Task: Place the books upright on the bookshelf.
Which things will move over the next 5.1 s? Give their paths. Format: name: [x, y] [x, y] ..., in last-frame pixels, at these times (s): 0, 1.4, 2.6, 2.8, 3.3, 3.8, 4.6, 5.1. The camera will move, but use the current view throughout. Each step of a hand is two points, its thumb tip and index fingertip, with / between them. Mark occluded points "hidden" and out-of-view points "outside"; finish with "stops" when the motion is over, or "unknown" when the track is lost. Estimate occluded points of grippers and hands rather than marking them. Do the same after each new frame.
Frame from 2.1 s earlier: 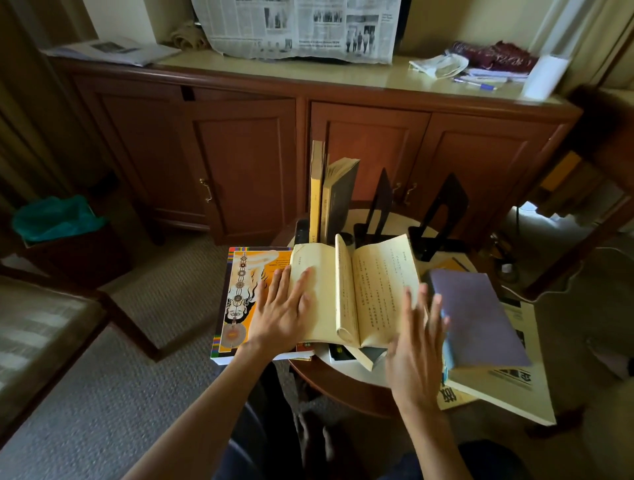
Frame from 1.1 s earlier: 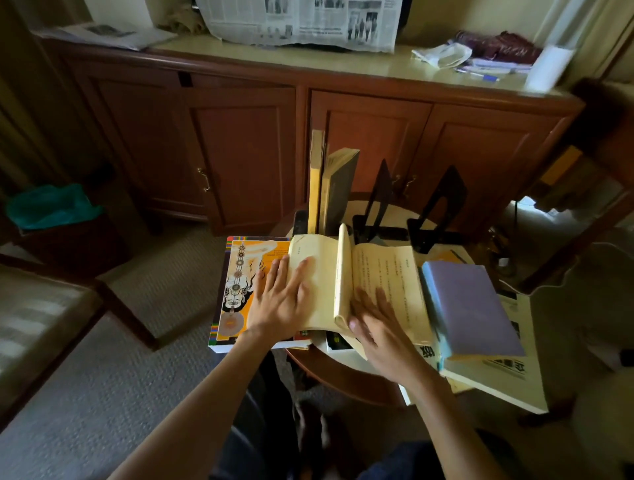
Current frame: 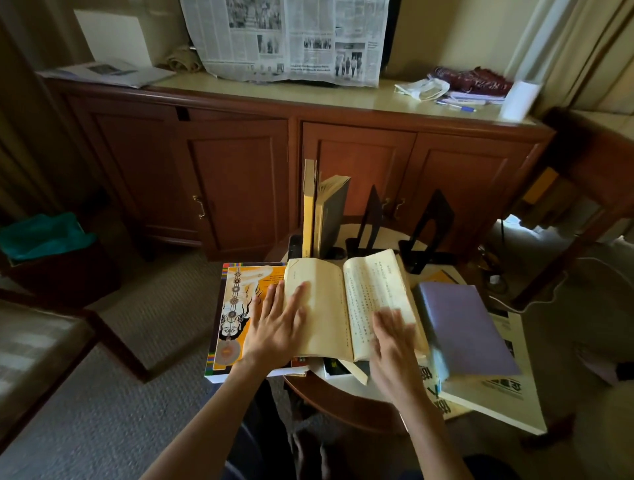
blue paperback with calligraphy and flowers: [349, 309] [391, 334] [401, 330] [390, 353] [403, 389] [376, 273] [345, 207] [325, 204]
left hand: [301, 307]/[300, 279] [378, 334]/[371, 330] [381, 342]/[392, 331] [364, 358]/[376, 330] [383, 377]/[392, 362] [366, 291]/[358, 289] [304, 275]/[300, 252] [297, 271]/[291, 254]
right hand: [369, 338]/[376, 306] [435, 346]/[411, 348] [408, 314]/[385, 314] [414, 317]/[395, 313] [424, 279]/[384, 297] [396, 240]/[382, 254] [348, 198]/[354, 192] [312, 184]/[331, 179]

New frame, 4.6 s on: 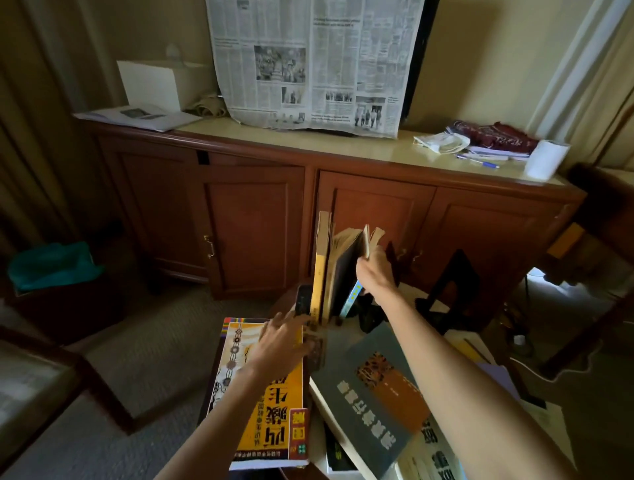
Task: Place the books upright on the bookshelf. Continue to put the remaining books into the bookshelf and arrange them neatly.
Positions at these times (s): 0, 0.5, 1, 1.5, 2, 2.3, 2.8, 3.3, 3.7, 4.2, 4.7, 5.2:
blue paperback with calligraphy and flowers: [361, 275] [339, 269] [336, 272] [328, 277] [329, 278] [341, 285] [370, 316] stops
orange book with black Chinese title: [262, 390] [262, 390] [262, 390] [262, 390] [262, 390] [262, 390] [262, 390] [259, 389] [257, 387] [307, 362] [388, 398] [388, 395]
thick brown and yellow patterned book: hidden hidden hidden hidden hidden hidden hidden hidden hidden [263, 465] [273, 410] [257, 411]
left hand: [311, 340]/[308, 311] [304, 334]/[298, 312] [304, 334]/[297, 313] [305, 335]/[298, 313] [305, 335]/[298, 314] [305, 335]/[299, 314] [351, 406]/[344, 368] [252, 397]/[203, 370] [248, 392]/[225, 393] [284, 366]/[275, 374] [288, 399]/[269, 376] [245, 380]/[228, 408]
right hand: [363, 258]/[370, 250] [326, 240]/[346, 234] [328, 263]/[334, 239] [327, 262]/[322, 258] [322, 270]/[332, 249] [342, 285]/[360, 258] [432, 443]/[427, 422] [372, 448]/[367, 431] outside/[269, 411] [317, 447]/[322, 384] outside/[408, 413] outside/[368, 408]

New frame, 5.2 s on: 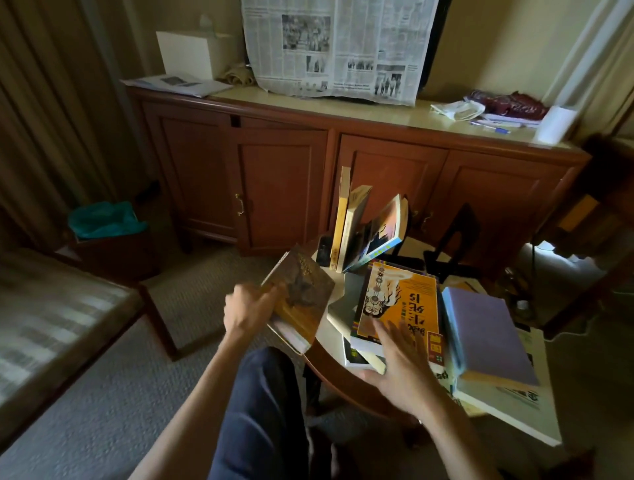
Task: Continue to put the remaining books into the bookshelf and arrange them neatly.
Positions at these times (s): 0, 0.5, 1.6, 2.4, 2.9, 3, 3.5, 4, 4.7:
blue paperback with calligraphy and flowers: [379, 235] [379, 235] [363, 224] [352, 229] stops
thick brown and yellow patterned book: [297, 297] [357, 266] [396, 204] [370, 215] [365, 219] stops
left hand: [285, 284]/[271, 307] [372, 202]/[337, 239] [361, 220]/[354, 218] [354, 218]/[362, 185] [346, 219]/[351, 190] [346, 221]/[352, 190] [340, 219]/[349, 188] [341, 218]/[351, 187] [336, 229]/[340, 205]
right hand: [358, 363]/[380, 308] [337, 305]/[377, 259] [382, 217]/[393, 218] [359, 221]/[364, 217] [353, 234]/[363, 225] [352, 238]/[364, 227] [343, 261]/[354, 251] [345, 257]/[354, 247] [345, 256]/[356, 245]

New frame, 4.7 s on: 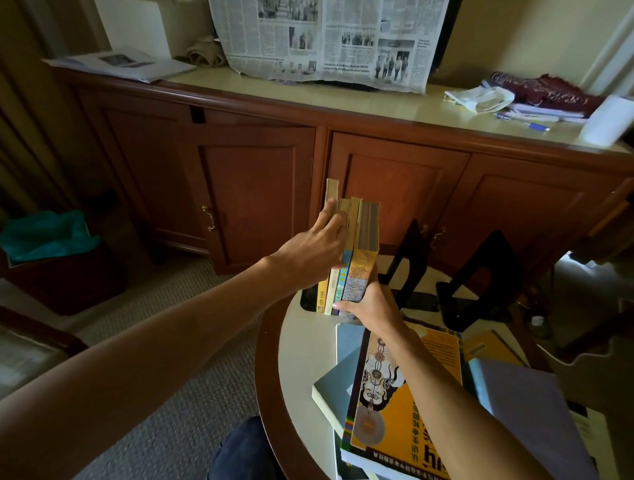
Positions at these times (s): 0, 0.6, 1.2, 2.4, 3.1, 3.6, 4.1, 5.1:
orange book with black Chinese title: [404, 396] [404, 396] [405, 391] [517, 253] [426, 256] [420, 257] [426, 266] [446, 282]
thick brown and yellow patterned book: [362, 257] [361, 259] [370, 275] stops
thick grey-blue book with orange panel: [335, 391] [335, 391] [335, 391] [335, 391] [335, 391] [335, 391] [386, 414] [350, 408]
left hand: [324, 275]/[330, 240] [353, 273]/[361, 217] [370, 276]/[383, 237] [349, 279]/[368, 234] [346, 283]/[364, 237] [418, 353]/[409, 304] [426, 441]/[405, 374] [327, 432]/[264, 392]
right hand: [337, 305]/[352, 287] [341, 310]/[355, 296] [394, 463]/[405, 383] [558, 249]/[572, 234] [427, 230]/[435, 235] [422, 230]/[431, 232] [415, 236]/[432, 239] outside/[344, 425]

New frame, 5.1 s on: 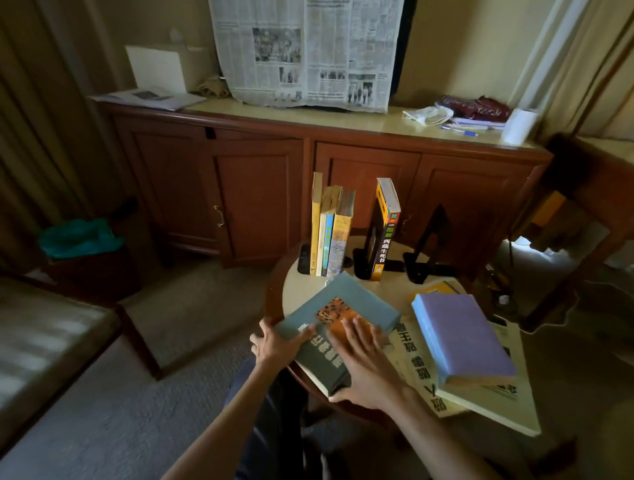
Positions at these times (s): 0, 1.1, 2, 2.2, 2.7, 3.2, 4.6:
thick grey-blue book with orange panel: [337, 329] [361, 307] [387, 316] [396, 317] [455, 268] [435, 221] [402, 223]
left hand: [319, 326]/[274, 320] [361, 244]/[350, 230] [358, 292]/[374, 316] [367, 288]/[382, 311] [410, 272]/[416, 284] [374, 323]/[363, 296] [375, 321]/[365, 294]
right hand: [329, 398]/[331, 326] [362, 327]/[372, 322] [384, 280]/[388, 278] [406, 290]/[412, 282] [454, 254]/[460, 243] [426, 215]/[434, 209] [380, 255]/[394, 243]

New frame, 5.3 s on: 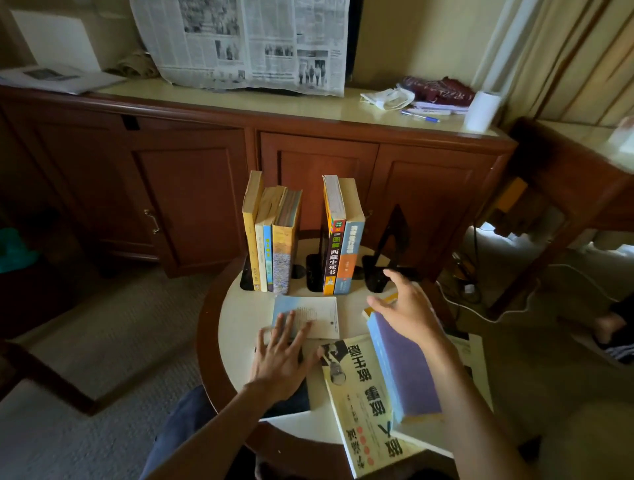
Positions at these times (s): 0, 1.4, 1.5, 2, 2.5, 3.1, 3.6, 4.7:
thick purple book: [406, 366] [301, 355] stops
white book with blue spine: [461, 396] [401, 399] [399, 402] [412, 398] [420, 339] [408, 359] [395, 398] [380, 227]
left hand: [320, 349]/[308, 316] [387, 386]/[368, 362] [388, 376]/[365, 341] [397, 361]/[387, 349] [446, 323]/[431, 300] [349, 269]/[323, 244] [393, 327]/[384, 302] [332, 323]/[314, 295]
right hand: [368, 296]/[385, 269] [386, 398]/[416, 374] [382, 403]/[413, 377] [391, 420]/[423, 386] [434, 371]/[477, 321] [442, 339]/[452, 336] [399, 413]/[405, 379] [370, 241]/[383, 238]

